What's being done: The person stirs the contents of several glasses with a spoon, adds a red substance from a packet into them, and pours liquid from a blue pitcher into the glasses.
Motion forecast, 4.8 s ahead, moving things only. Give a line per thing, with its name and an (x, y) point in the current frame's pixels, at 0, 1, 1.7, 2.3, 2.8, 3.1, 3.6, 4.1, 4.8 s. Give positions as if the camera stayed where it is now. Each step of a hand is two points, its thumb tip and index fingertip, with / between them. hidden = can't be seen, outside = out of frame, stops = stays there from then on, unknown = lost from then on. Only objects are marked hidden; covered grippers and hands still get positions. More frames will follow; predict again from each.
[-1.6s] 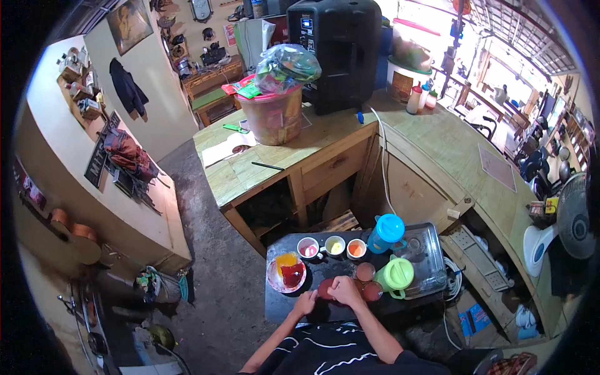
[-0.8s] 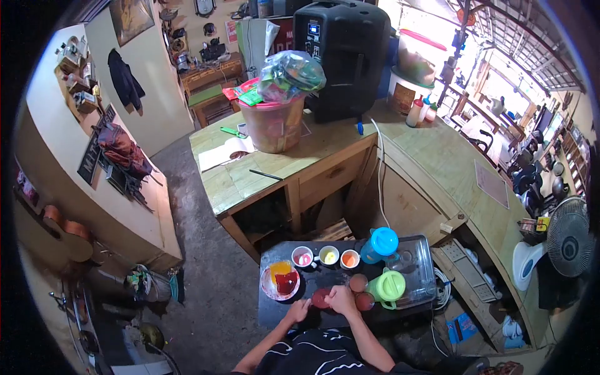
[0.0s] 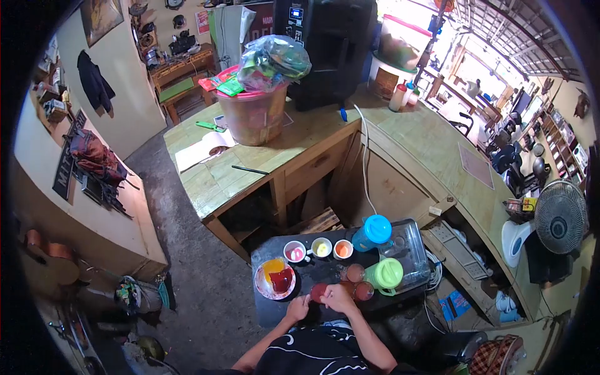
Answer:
right hand: (321, 301)/(326, 301) (328, 289)/(333, 289) (324, 305)/(327, 304) (330, 293)/(335, 292) (331, 289)/(338, 290) (325, 303)/(331, 303) (325, 301)/(330, 300) (323, 300)/(328, 300) (331, 294)/(337, 293)

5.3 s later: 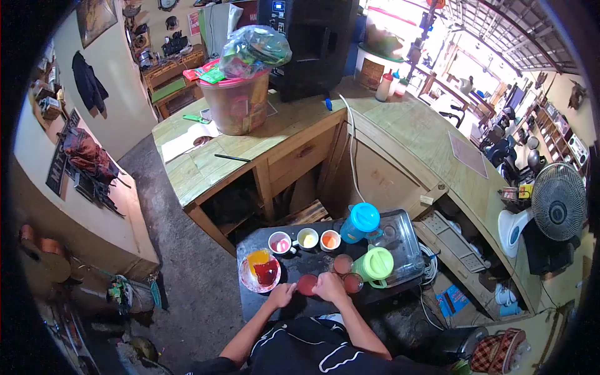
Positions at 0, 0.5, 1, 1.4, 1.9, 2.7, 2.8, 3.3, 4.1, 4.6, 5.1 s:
right hand: (317, 285)/(323, 286) (313, 291)/(320, 291) (310, 290)/(316, 290) (313, 288)/(319, 289) (316, 288)/(323, 289) (312, 296)/(318, 296) (306, 295)/(312, 295) (314, 284)/(322, 285) (319, 283)/(324, 286) (314, 296)/(319, 296) (311, 299)/(317, 299)

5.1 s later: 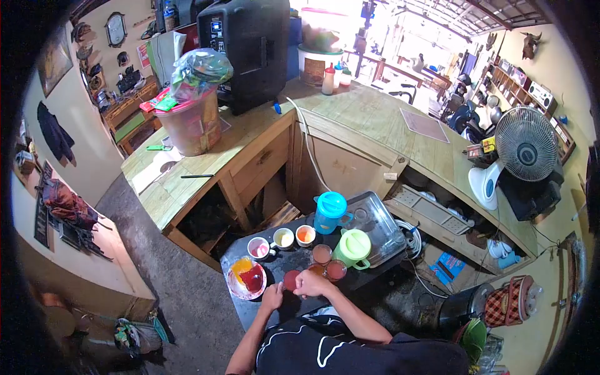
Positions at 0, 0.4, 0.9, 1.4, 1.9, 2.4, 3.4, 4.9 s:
right hand: (298, 292)/(303, 291) (295, 294)/(301, 292) (295, 288)/(301, 290) (295, 283)/(302, 283) stops

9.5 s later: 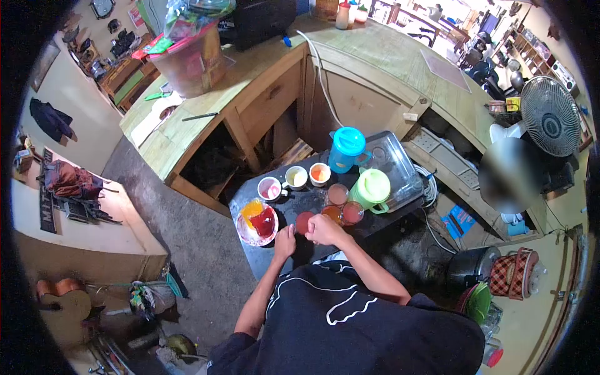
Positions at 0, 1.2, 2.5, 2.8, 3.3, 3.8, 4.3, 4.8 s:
metal spoon: (309, 228) (317, 194) (326, 205) (322, 205) (323, 210) (321, 211) (296, 220) (267, 230)
glass mug of red drink: (303, 223) (310, 200) stops
empty clear glass mug: (377, 156) (377, 156) (377, 156) (377, 156) (377, 152) (414, 159) (390, 178) (304, 242)
left hand: (291, 225)/(292, 232) (297, 202)/(299, 206) (334, 213)/(338, 216) (330, 211)/(335, 214) (333, 220)/(338, 224) (330, 220)/(335, 222) (304, 233)/(309, 237) (273, 242)/(278, 246)
right hand: (308, 235)/(315, 234) (320, 192)/(325, 192) (365, 218)/(362, 223) (397, 170)/(403, 159) (379, 164)/(379, 144) (425, 156)/(423, 155) (403, 199)/(374, 180) (305, 255)/(303, 241)

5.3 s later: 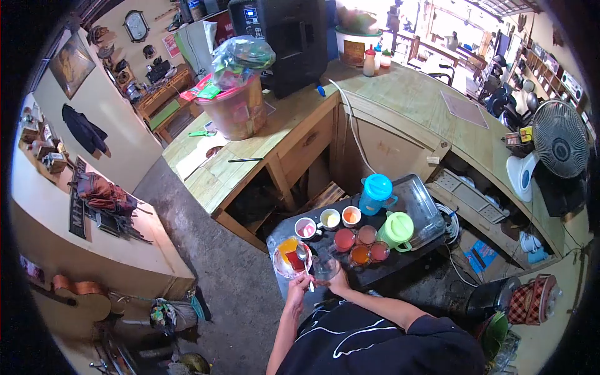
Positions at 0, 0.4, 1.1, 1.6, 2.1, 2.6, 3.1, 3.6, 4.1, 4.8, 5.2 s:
metal spoon: (306, 264) (305, 264) (313, 259) (336, 251) (337, 253) (348, 250) (349, 249) (347, 249) (339, 240) (338, 250) (338, 250)
red syrup packet: (295, 261) (295, 261) (295, 261) (295, 261) (295, 261) (298, 256) (300, 255) (288, 248) (299, 247) (308, 249) (307, 249)
left hand: (310, 277)/(314, 279) (308, 276)/(312, 280) (316, 270)/(320, 273) (341, 261)/(346, 262) (343, 265)/(342, 265) (302, 258)/(285, 255) (295, 255)/(289, 251) (276, 246)/(278, 246) (299, 241)/(297, 236) (305, 244)/(304, 241) (304, 246)/(303, 240)
right hand: (314, 281)/(330, 262) (317, 278)/(334, 258) (337, 290)/(331, 289) (341, 277)/(344, 271) (347, 267)/(348, 272) (356, 262)/(354, 269) (357, 262)/(356, 269) (356, 261)/(354, 268) (352, 255)/(350, 262) (348, 258)/(347, 266) (349, 259)/(347, 266)

